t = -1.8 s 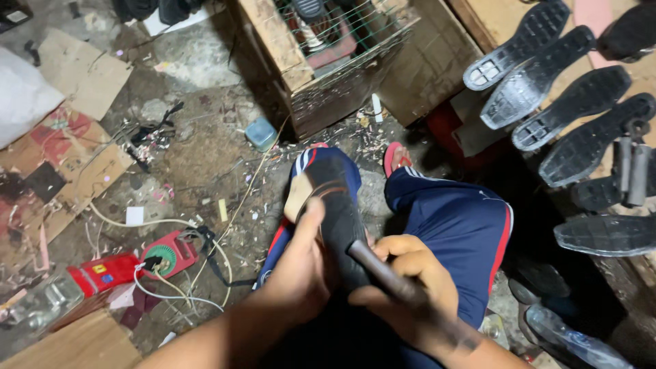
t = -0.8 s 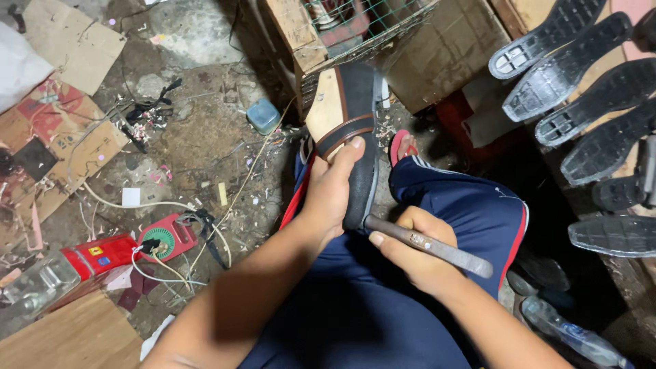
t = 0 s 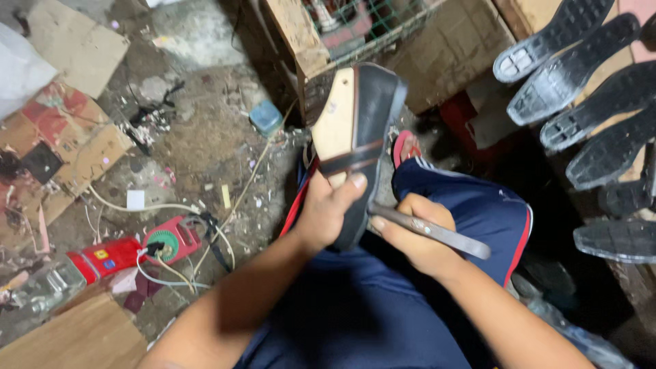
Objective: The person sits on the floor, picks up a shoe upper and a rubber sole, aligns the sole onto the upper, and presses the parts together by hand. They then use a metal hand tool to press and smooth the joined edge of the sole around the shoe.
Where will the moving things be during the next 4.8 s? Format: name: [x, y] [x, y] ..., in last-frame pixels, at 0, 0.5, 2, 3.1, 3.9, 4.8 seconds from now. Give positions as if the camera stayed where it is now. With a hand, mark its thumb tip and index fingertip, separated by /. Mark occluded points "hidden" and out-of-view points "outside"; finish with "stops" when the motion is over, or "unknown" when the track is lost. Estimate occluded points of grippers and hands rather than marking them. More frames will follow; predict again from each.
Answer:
black strapped shoe on wooden last: [356, 149] [346, 146] [387, 210] [387, 205] [415, 188] [410, 190]
metal cobbler's hammer with wooden handle: [422, 228] [431, 233] [463, 187] [432, 154] [432, 220] [490, 209]
left hand: [359, 180]/[366, 158] [354, 180]/[356, 156] [377, 149]/[359, 141] [376, 141]/[360, 134] [374, 170]/[357, 154] [378, 166]/[361, 151]
right hand: [382, 226]/[410, 234] [391, 250]/[416, 220] [420, 207]/[432, 202] [392, 193]/[408, 178] [421, 246]/[436, 226] [471, 275]/[480, 251]

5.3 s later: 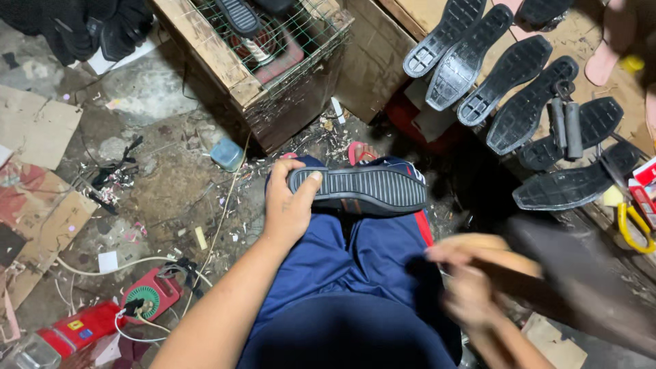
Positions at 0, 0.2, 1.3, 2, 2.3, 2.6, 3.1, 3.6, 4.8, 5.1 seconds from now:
black strapped shoe on wooden last: [357, 189] [361, 188] [372, 187] [370, 193] [368, 192] [368, 192] [368, 191] [368, 197] [316, 238] [314, 235]
metal cobbler's hammer with wooden handle: [554, 282] [413, 200] [624, 336] [476, 199] [470, 214] [450, 231] [543, 290] [418, 200] [403, 242] [397, 233]
left hand: [317, 175]/[304, 165] [330, 199]/[317, 169] [352, 197]/[356, 160] [346, 199]/[355, 176] [345, 195]/[353, 175] [344, 195]/[354, 171] [346, 193]/[353, 174] [349, 204]/[356, 178] [309, 180]/[319, 185] [309, 178]/[319, 185]
right hand: [440, 267]/[454, 235] [423, 258]/[432, 245] [535, 293]/[536, 266] [464, 259]/[463, 259] [464, 262]/[463, 267] [447, 276]/[457, 266] [441, 266]/[446, 255] [412, 250]/[425, 245] [381, 252]/[376, 240] [376, 243]/[373, 245]

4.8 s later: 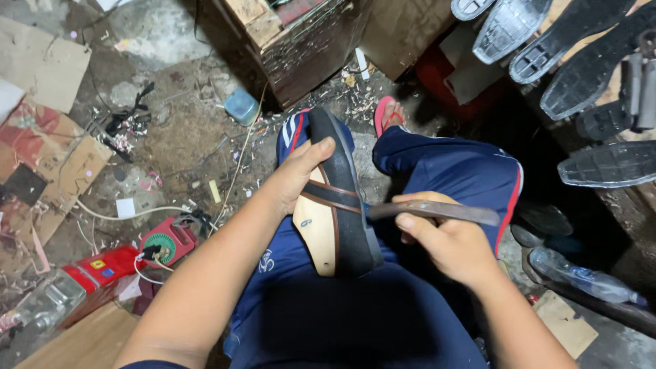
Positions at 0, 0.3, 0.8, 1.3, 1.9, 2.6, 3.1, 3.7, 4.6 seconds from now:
black strapped shoe on wooden last: [336, 200] [334, 196] [341, 193] [330, 193] [334, 182] [342, 191] [361, 160] [350, 187] [370, 195]
metal cobbler's hammer with wooden handle: [430, 210] [424, 200] [423, 205] [412, 190] [401, 140] [410, 95] [486, 240] [534, 227] [510, 248]
left hand: [333, 136]/[342, 143] [333, 135]/[342, 143] [343, 132]/[346, 118] [303, 89]/[333, 121] [308, 97]/[334, 121] [372, 149]/[345, 123] [400, 202]/[409, 121] [392, 228]/[403, 178] [406, 245]/[414, 194]
right hand: [405, 220]/[401, 206] [400, 210]/[397, 211] [382, 219]/[389, 217] [374, 201]/[384, 187] [363, 153]/[372, 145] [377, 116]/[383, 114] [421, 218]/[446, 199] [436, 236]/[451, 214] [468, 255]/[478, 249]

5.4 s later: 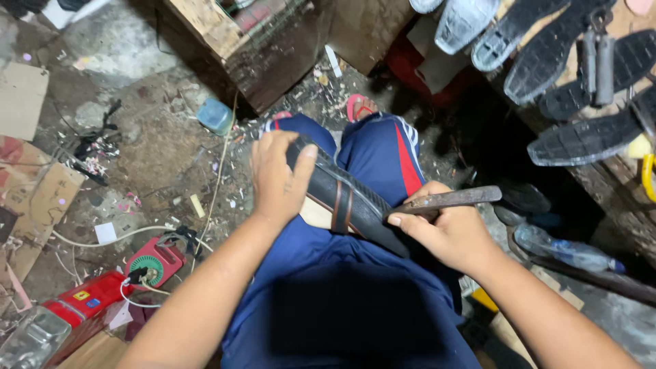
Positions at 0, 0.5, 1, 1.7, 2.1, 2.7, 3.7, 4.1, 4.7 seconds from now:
black strapped shoe on wooden last: [346, 202] [345, 203] [363, 211] [367, 218] [352, 213] [347, 209] [342, 209] [344, 205] [338, 220]
metal cobbler's hammer with wooden handle: [441, 202] [410, 163] [439, 177] [407, 153] [395, 147] [394, 143] [391, 175] [407, 151] [400, 164]
left hand: [313, 152]/[296, 136] [316, 153]/[299, 140] [341, 156]/[322, 147] [352, 155]/[338, 151] [319, 131]/[319, 156] [325, 142]/[328, 154] [312, 140]/[322, 159] [316, 137]/[318, 158] [330, 201]/[319, 172]
right hand: [397, 223]/[407, 218] [365, 195]/[379, 190] [396, 207]/[407, 198] [361, 189]/[374, 177] [353, 180]/[368, 171] [358, 173]/[371, 166] [350, 181]/[366, 165] [363, 173]/[378, 162] [357, 185]/[373, 171]

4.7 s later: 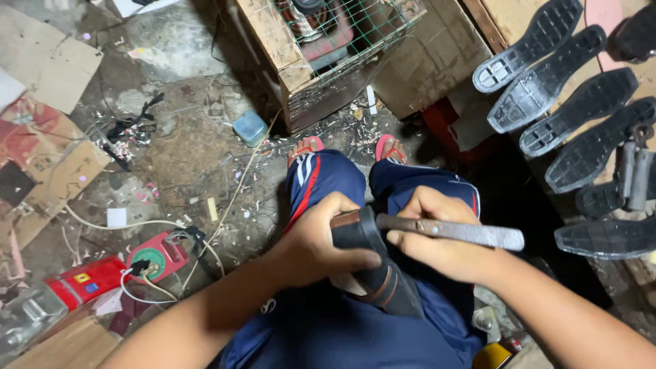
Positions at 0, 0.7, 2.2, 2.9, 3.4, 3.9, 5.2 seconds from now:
black strapped shoe on wooden last: [374, 272] [363, 229] [430, 198] [419, 208] [415, 205] [393, 238] [400, 209]
metal cobbler's hammer with wooden handle: [441, 230] [456, 280] [437, 292] [476, 271] [478, 249] [487, 259] [646, 316]
left hand: [372, 252]/[362, 219] [360, 281]/[363, 242] [402, 188]/[397, 199] [407, 225]/[393, 206] [403, 236]/[389, 190] [374, 229]/[386, 205] [366, 201]/[366, 186]
right hand: [396, 239]/[413, 229] [398, 277]/[418, 269] [404, 273]/[419, 269] [438, 268]/[441, 262] [438, 251]/[439, 248] [443, 261]/[450, 259] [535, 304]/[550, 251]

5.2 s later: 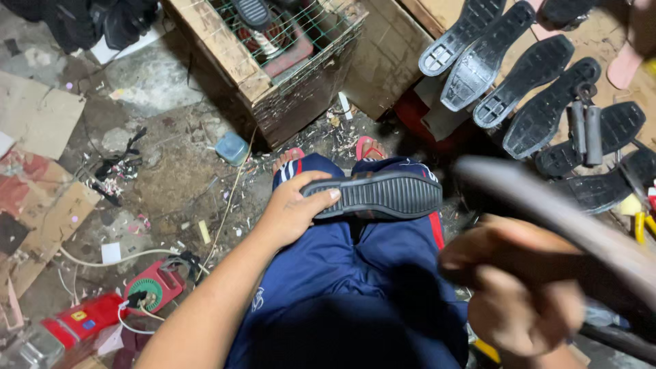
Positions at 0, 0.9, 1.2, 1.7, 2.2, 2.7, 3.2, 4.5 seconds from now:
black strapped shoe on wooden last: [371, 197] [362, 225] [365, 214] [368, 194] [374, 188] [372, 188] [375, 186] [330, 232]
metal cobbler's hammer with wooden handle: [574, 241] [454, 222] [449, 200] [430, 203] [479, 210] [480, 207] [380, 208] [443, 260]
left hand: [337, 193]/[337, 180] [328, 262]/[324, 227] [331, 240]/[327, 202] [336, 191]/[332, 175] [338, 186]/[329, 165] [336, 209]/[326, 167] [337, 210]/[326, 173] [305, 197]/[331, 206]
right hand: [480, 250]/[489, 201] [430, 244]/[441, 213] [427, 222]/[437, 201] [412, 223]/[421, 195] [462, 241]/[470, 239] [462, 242]/[465, 244] [366, 244]/[374, 216] [420, 268]/[417, 255]

